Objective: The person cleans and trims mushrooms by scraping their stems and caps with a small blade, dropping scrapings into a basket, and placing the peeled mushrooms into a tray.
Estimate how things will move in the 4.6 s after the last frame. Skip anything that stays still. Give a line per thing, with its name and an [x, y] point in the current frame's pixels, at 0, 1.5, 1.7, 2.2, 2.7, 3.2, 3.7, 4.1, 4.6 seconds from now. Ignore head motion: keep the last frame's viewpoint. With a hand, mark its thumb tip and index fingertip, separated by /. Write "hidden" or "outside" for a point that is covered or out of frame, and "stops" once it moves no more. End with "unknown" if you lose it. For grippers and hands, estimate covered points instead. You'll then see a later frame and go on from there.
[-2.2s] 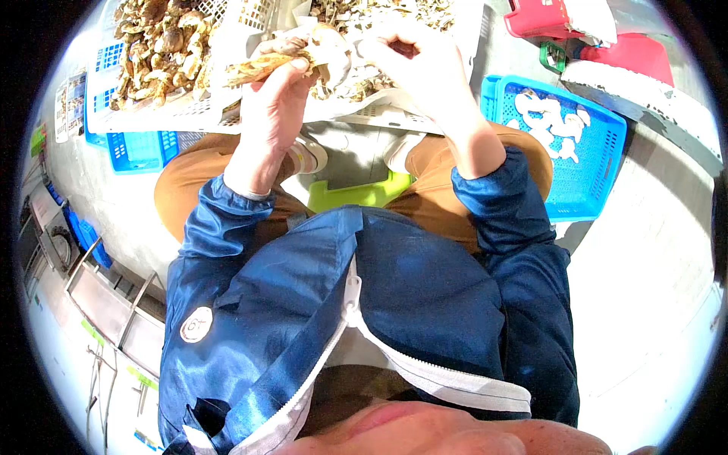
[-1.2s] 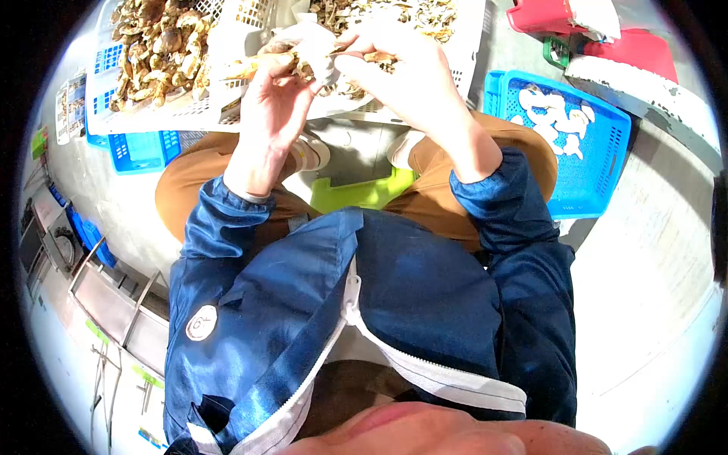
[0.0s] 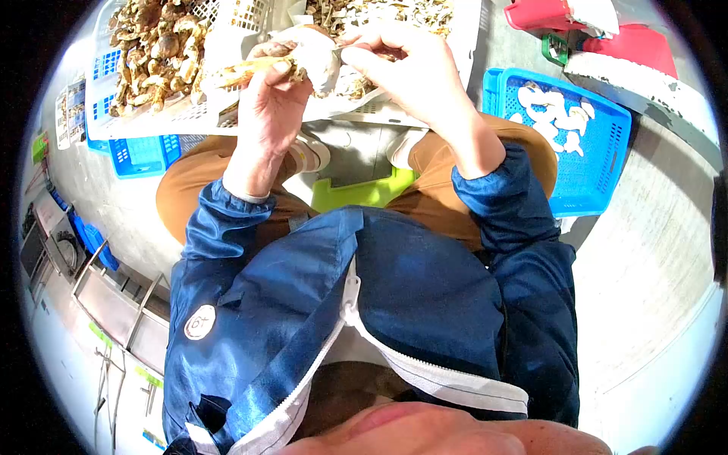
small metal blade: [339, 47] [335, 61] [333, 64] [339, 57] [345, 51] [341, 53] [340, 57] [339, 61] [338, 69]
large long-stemmed mushroom: [287, 66] [300, 70] [300, 70] [299, 77] [313, 69] [339, 84] [264, 79] [326, 104] [253, 74]
left hand: [277, 64]/[284, 44] [267, 61]/[314, 42] [267, 61]/[315, 42] [270, 67]/[305, 52] [322, 82]/[303, 57] [332, 89]/[324, 66] [270, 88]/[262, 55] [332, 99]/[327, 81] [229, 86]/[255, 42]
right hand: [350, 58]/[352, 55] [352, 71]/[355, 63] [352, 70]/[355, 61] [399, 22]/[403, 22] [357, 56]/[363, 48] [354, 56]/[360, 54] [386, 34]/[388, 31] [351, 69]/[354, 62] [388, 37]/[399, 39]

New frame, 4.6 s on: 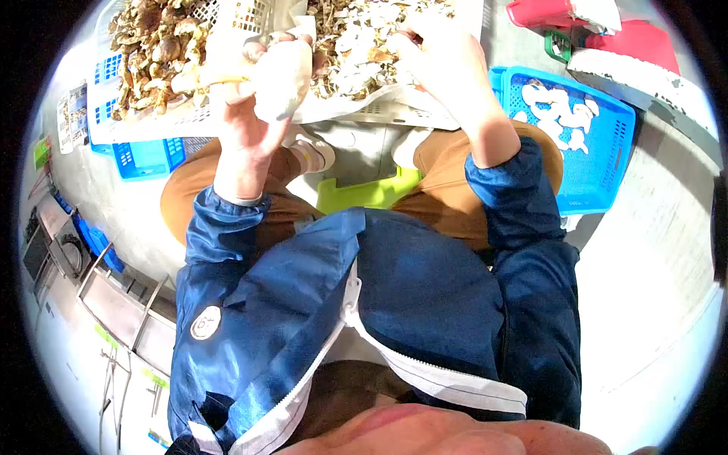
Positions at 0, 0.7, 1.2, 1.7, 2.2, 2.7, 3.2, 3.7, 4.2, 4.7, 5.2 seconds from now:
small metal blade: [341, 70] [339, 82] [334, 83] [329, 84] [390, 26] [334, 70] [328, 77] [326, 58] [323, 31] [309, 21] [311, 30]
large long-stemmed mushroom: [255, 76] [322, 75] [330, 81] [327, 83] [315, 82] [326, 75] [321, 78] [326, 76] [285, 48] [306, 11] [309, 24]
left hand: [231, 89]/[256, 44] [301, 59]/[330, 55] [315, 69]/[336, 66] [313, 68]/[337, 64] [289, 63]/[330, 62] [308, 62]/[338, 62] [303, 65]/[326, 49] [309, 66]/[333, 52] [258, 52]/[287, 18] [287, 6]/outside [282, 18]/outside
right hand: [391, 36]/[402, 39] [353, 85]/[352, 75] [340, 89]/[341, 80] [336, 89]/[340, 81] [405, 31]/[404, 29] [346, 78]/[345, 68] [341, 77]/[344, 69] outside [331, 52]/[343, 35] [328, 31]/[330, 21] [331, 34]/[331, 23]

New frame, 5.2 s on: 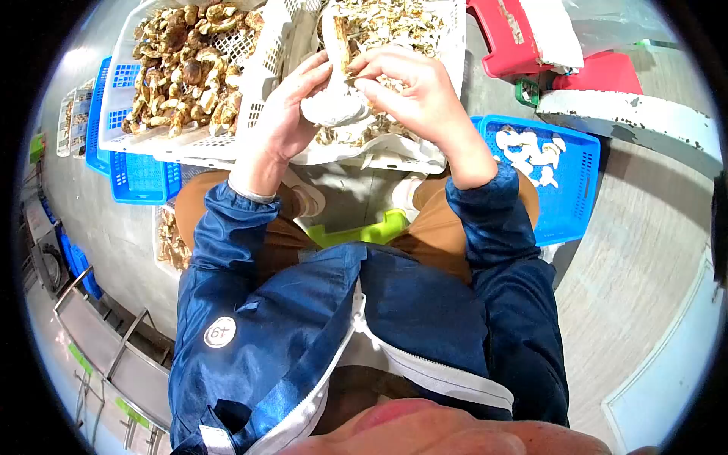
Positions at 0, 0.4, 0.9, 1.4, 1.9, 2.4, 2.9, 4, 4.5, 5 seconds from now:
small metal blade: [350, 80] [348, 80] [347, 82] [347, 85] [346, 87] [345, 89] [344, 91] [341, 97] [356, 83] [373, 69]
large long-stemmed mushroom: [338, 74] [337, 77] [330, 87] [333, 81] [335, 85] [327, 91] [330, 93] [330, 93] [330, 100] [345, 103]
left hand: [321, 66]/[335, 52] [327, 69]/[334, 56] [308, 77]/[335, 66] [320, 68]/[332, 57] [325, 74]/[333, 62] [308, 73]/[335, 69] [312, 72]/[340, 69] [316, 70]/[347, 74] [314, 80]/[340, 81] [341, 93]/[352, 79]
right hand: [365, 85]/[365, 76] [362, 83]/[360, 76] [417, 48]/[421, 41] [360, 91]/[360, 83] [370, 74]/[374, 66] [374, 81]/[377, 74] [350, 98]/[353, 91] [352, 105]/[357, 98] [435, 36]/[437, 32] [385, 70]/[386, 69]

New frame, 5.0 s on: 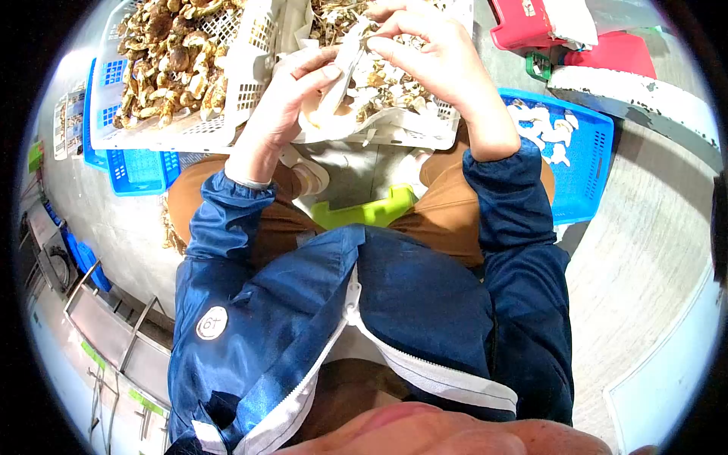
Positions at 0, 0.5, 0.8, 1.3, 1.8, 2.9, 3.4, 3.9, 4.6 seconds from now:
small metal blade: [367, 38] [373, 26] [375, 24] [333, 75] [390, 19] [332, 83] [338, 66] [362, 29] [360, 27]
large long-stemmed mushroom: [339, 77] [339, 76] [314, 69] [325, 75] [319, 76] stops
left hand: [333, 67]/[347, 51] [339, 74]/[344, 53] [289, 49]/[325, 47] [311, 52]/[337, 45] [305, 54]/[325, 43] [314, 54]/[331, 39] [313, 53]/[330, 39] [310, 60]/[328, 43] [315, 61]/[321, 47]
right hand: [381, 39]/[383, 37] [381, 31]/[379, 32] [389, 22]/[393, 20] [342, 80]/[341, 72] [403, 23]/[406, 20] [346, 88]/[351, 80] [349, 72]/[351, 66] [369, 34]/[369, 29] [364, 26]/[358, 30]

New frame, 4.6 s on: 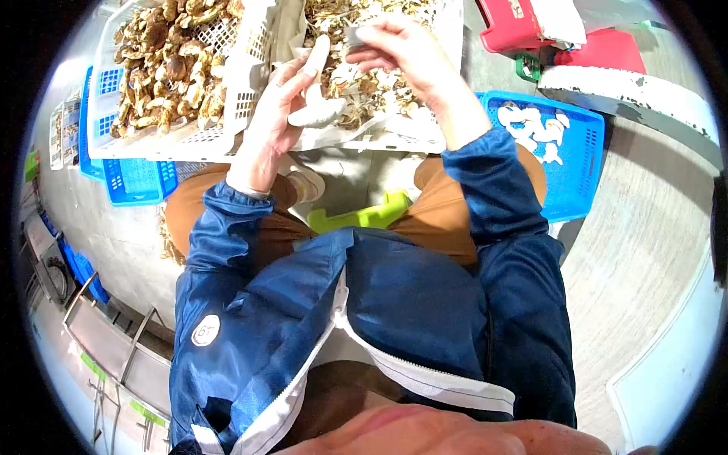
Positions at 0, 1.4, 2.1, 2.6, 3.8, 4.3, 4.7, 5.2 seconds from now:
small metal blade: [355, 36] hidden [388, 27] [325, 73] [338, 44] [357, 50] [354, 53] [368, 42]
large long-stemmed mushroom: [314, 86] [528, 190] hidden hidden hidden hidden hidden hidden
left hand: [312, 70]/[317, 56] [253, 168]/[264, 155] [159, 85]/[157, 82] [196, 90]/[186, 73] [332, 61]/[319, 37] [325, 64]/[323, 37] [324, 64]/[330, 40] [307, 62]/[318, 45]
right hand: [360, 35]/[353, 39] [546, 175]/[542, 175] [392, 33]/[395, 33] [326, 77]/[331, 80] [348, 53]/[349, 45] [358, 49]/[354, 48] [356, 51]/[356, 53] [377, 37]/[376, 37]

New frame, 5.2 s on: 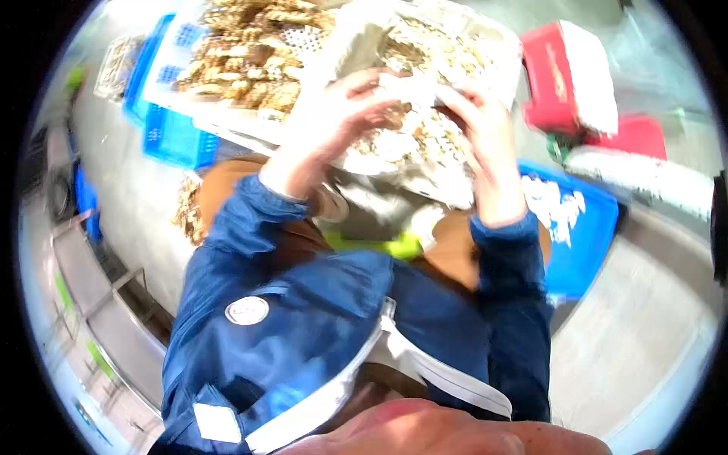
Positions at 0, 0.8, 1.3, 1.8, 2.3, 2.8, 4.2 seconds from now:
small metal blade: [438, 94] [437, 102] [427, 117] [427, 114] [415, 102] [422, 106] [261, 279]
small mushroom: [400, 88] [245, 9] [194, 63] [167, 103] stops
left hand: [389, 95]/[397, 84] [183, 31]/[198, 15] [132, 115]/[140, 117] [75, 128]/[79, 127] [194, 71]/[210, 63] [168, 96]/[181, 95] [254, 275]/[239, 236]
right hand: [446, 92]/[445, 92] [438, 104]/[447, 108] [426, 120]/[436, 119] [426, 119]/[435, 118] [415, 102]/[421, 107] [424, 108]/[433, 113] [270, 288]/[275, 280]

